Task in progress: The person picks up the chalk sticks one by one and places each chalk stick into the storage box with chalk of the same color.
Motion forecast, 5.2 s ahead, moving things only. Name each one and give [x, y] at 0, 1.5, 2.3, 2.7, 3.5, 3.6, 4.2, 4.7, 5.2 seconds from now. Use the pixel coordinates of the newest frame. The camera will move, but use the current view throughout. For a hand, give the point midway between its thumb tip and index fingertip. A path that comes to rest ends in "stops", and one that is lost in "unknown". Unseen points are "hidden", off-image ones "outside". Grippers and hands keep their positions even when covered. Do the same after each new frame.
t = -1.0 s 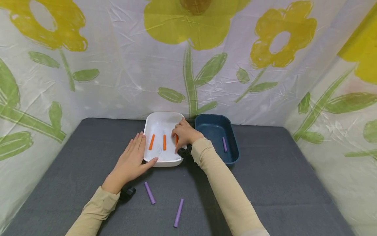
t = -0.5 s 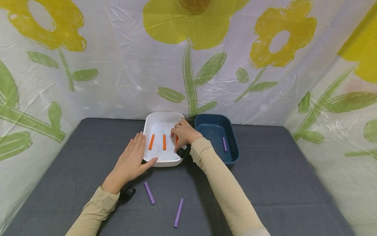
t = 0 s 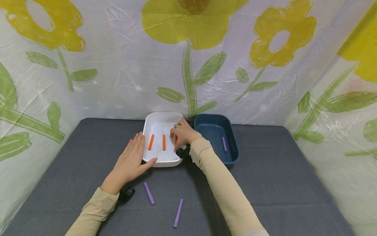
right hand: [170, 144] [165, 129] [167, 125] [173, 125] [200, 137] [208, 139] [226, 148] [227, 156] [226, 156]

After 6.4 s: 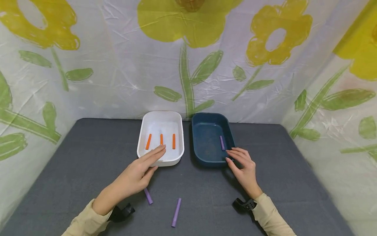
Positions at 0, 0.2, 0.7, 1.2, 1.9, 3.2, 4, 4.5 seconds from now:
purple chalk stick: [177, 212] [177, 212] [177, 212] [177, 212] [177, 212] [177, 212] [182, 209] [190, 204]
left hand: [158, 158] [161, 164] [174, 191] [179, 209] [179, 211] [180, 213] [184, 208] [190, 202]

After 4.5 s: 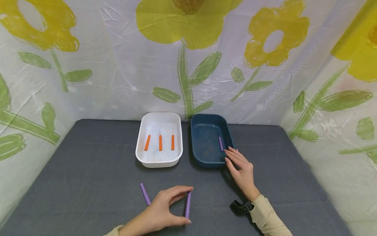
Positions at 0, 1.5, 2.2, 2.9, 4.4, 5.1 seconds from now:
purple chalk stick: [188, 205] [210, 159] [211, 143] [211, 129] [212, 140] [213, 141]
left hand: [189, 203] [211, 158] [211, 141] [210, 126] [213, 140] [213, 143]

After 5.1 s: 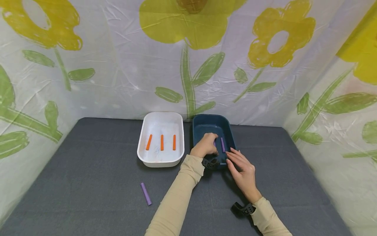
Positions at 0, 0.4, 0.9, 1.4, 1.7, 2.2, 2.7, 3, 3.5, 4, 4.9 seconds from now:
left hand: [215, 144] [214, 144] [215, 144] [216, 138] [219, 136] [224, 136] [222, 148] [220, 158] [205, 166] [180, 178] [146, 187]

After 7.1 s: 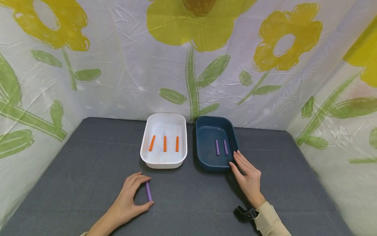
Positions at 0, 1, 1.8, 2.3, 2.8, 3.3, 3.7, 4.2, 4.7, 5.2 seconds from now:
purple chalk stick: [148, 191] [163, 185] [184, 167] [192, 153] [203, 138] [204, 130] [206, 133] [210, 135] [210, 137] [210, 139]
left hand: [150, 190] [164, 184] [183, 166] [191, 152] [200, 139] [203, 130] [205, 132] [209, 134] [209, 136] [208, 137]

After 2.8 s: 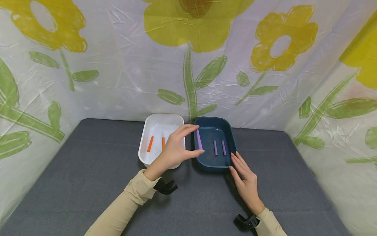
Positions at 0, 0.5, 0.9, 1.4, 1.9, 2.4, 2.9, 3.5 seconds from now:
purple chalk stick: [199, 139] [201, 131] [203, 133] [207, 135] [208, 138] [207, 140] [207, 145] hidden
left hand: [198, 139] [200, 131] [203, 132] [207, 135] [207, 137] [206, 138] [206, 142] unknown

